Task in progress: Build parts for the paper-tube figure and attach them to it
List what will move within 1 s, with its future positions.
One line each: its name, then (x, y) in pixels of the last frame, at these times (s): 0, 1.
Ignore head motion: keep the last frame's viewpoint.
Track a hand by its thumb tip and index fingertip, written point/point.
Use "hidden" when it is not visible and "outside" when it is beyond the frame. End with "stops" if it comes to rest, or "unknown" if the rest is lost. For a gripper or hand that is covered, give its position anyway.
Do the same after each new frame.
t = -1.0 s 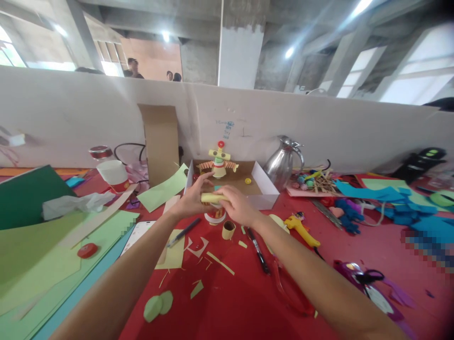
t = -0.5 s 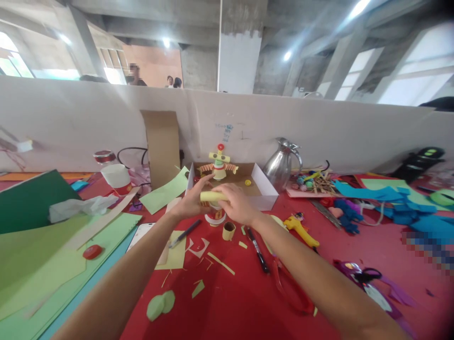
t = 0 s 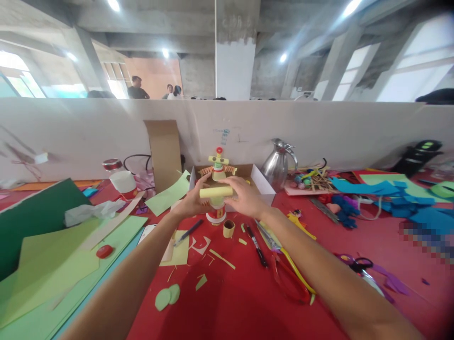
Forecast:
right hand: (227, 199)/(219, 182) (231, 210)/(236, 190)

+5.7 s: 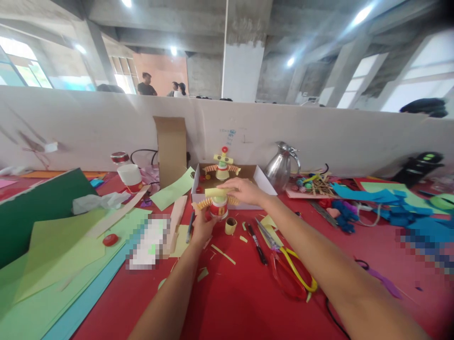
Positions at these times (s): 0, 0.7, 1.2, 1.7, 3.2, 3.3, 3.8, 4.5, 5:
light green paper circle: hidden hidden hidden hidden (226, 235) (228, 228) (221, 198) (222, 195) (223, 194)
left hand: (221, 215)/(213, 204) (221, 215)/(214, 205) (219, 216)/(213, 206) (205, 225)/(203, 217) (225, 229)/(222, 213) (224, 222)/(222, 207) (214, 199)/(212, 177) (216, 195)/(218, 185) (216, 197)/(215, 182)
right hand: (226, 193)/(215, 190) (227, 197)/(215, 194) (229, 193)/(216, 183) (250, 202)/(250, 203) (234, 236)/(231, 226) (230, 229)/(228, 224) (230, 192)/(230, 192) (226, 189)/(229, 189) (228, 188)/(229, 189)

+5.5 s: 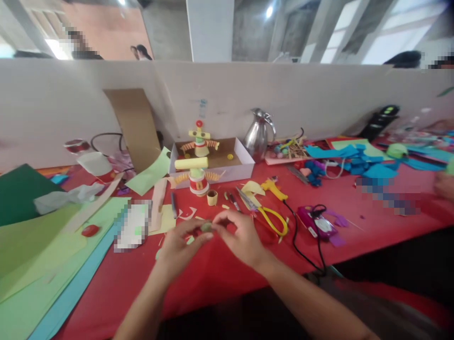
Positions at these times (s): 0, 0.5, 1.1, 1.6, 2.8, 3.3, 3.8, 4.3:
light green paper circle: (206, 228) (217, 245) (200, 225) (199, 232) (194, 244) (202, 233) hidden hidden
scissors with red and yellow handles: (253, 208) (259, 213) (250, 228) (238, 248) hidden (236, 239) stops
left hand: (210, 233)/(210, 221) (217, 243)/(211, 242) (201, 226)/(198, 230) (199, 230)/(196, 232) (196, 243)/(191, 247) (201, 231)/(200, 236) (195, 200)/(205, 199) (193, 198)/(203, 198)
right hand: (214, 225)/(214, 227) (267, 229)/(263, 213) unknown

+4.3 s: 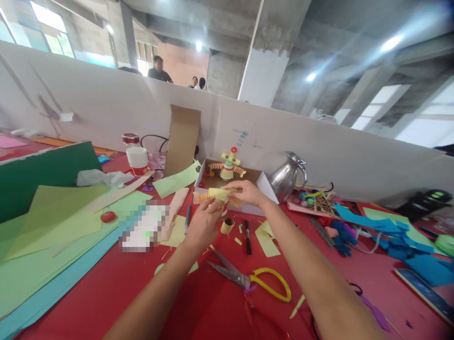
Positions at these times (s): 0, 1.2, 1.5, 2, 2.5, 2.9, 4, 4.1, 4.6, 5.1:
light green paper circle: hidden hidden hidden hidden (213, 216) (211, 220) (213, 249) stops
left hand: (213, 218)/(223, 221) (215, 221)/(224, 222) (215, 221)/(225, 223) (215, 218)/(221, 222) (212, 217)/(211, 219) (211, 220)/(207, 221) (214, 241)/(215, 239) (211, 234)/(214, 230) (220, 184)/(228, 179) (223, 189)/(228, 188)
right hand: (227, 195)/(221, 190) (227, 193)/(220, 185) (227, 193)/(222, 185) (226, 195)/(223, 178) (238, 206)/(239, 198) (227, 204)/(221, 200) (229, 202)/(227, 200) stops

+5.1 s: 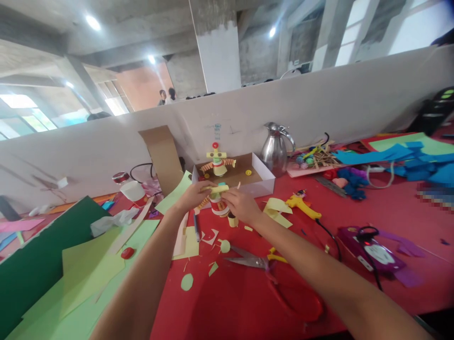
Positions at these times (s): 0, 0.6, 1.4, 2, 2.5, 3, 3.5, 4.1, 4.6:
left hand: (212, 190)/(218, 187) (212, 194)/(219, 188) (208, 191)/(213, 178) (209, 196)/(215, 181) (210, 196)/(214, 182) (208, 195)/(209, 171) (194, 203)/(187, 187) (199, 194)/(202, 185) (203, 193)/(209, 186)
right hand: (224, 200)/(220, 201) (223, 201)/(219, 201) (220, 202)/(216, 201) (221, 202)/(218, 202) (217, 200)/(221, 203) (221, 199)/(222, 200) (225, 200)/(224, 200) (225, 187)/(220, 180) (226, 188)/(220, 182)

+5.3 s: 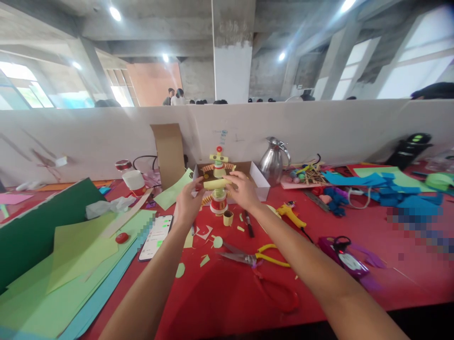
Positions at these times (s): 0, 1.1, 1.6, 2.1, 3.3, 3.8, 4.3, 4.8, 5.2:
paper-tube figure with plain yellow roll head: (219, 196) (223, 196) (231, 196) (215, 196) stops
short yellow-covered cardboard tube: (228, 218) (228, 218) (228, 218) (228, 218) (234, 218) (238, 219) (236, 217) (239, 220) (239, 220)
left hand: (202, 189)/(201, 179) (217, 209)/(212, 200) (217, 212)/(213, 202) unknown
right hand: (228, 185)/(222, 177) (263, 248)/(257, 236) (241, 192)/(252, 170) (220, 194)/(224, 174) (234, 221)/(234, 221) (239, 222)/(236, 216) (235, 216)/(230, 209) (254, 255)/(249, 248) (271, 279)/(262, 261)

